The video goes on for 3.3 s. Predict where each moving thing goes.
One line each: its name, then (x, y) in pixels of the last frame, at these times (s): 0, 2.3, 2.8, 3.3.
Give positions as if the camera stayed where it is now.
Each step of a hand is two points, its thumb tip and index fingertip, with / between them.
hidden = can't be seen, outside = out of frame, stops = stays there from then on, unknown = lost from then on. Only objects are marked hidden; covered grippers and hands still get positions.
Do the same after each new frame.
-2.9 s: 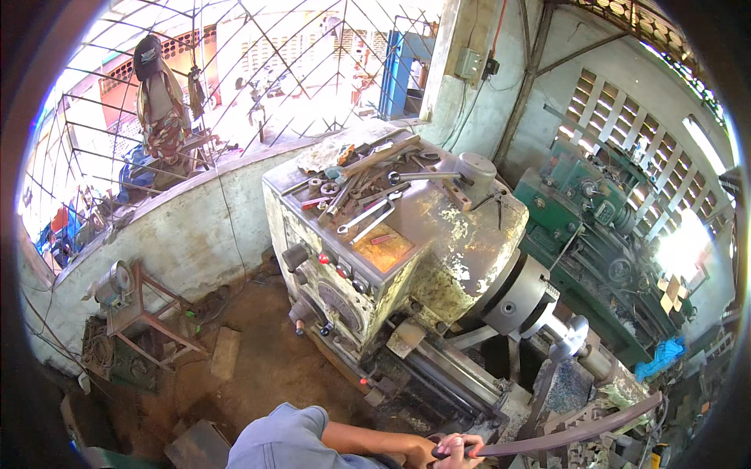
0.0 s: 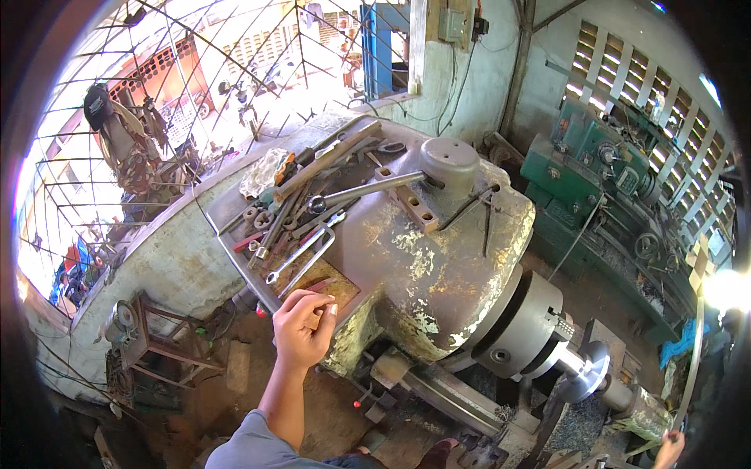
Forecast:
long flat metal file: (693, 363) (660, 382) (653, 386) (669, 376)
right hand: (673, 425)/(676, 429) (640, 415)/(643, 412) (637, 417)/(640, 413) (647, 409)/(649, 410)

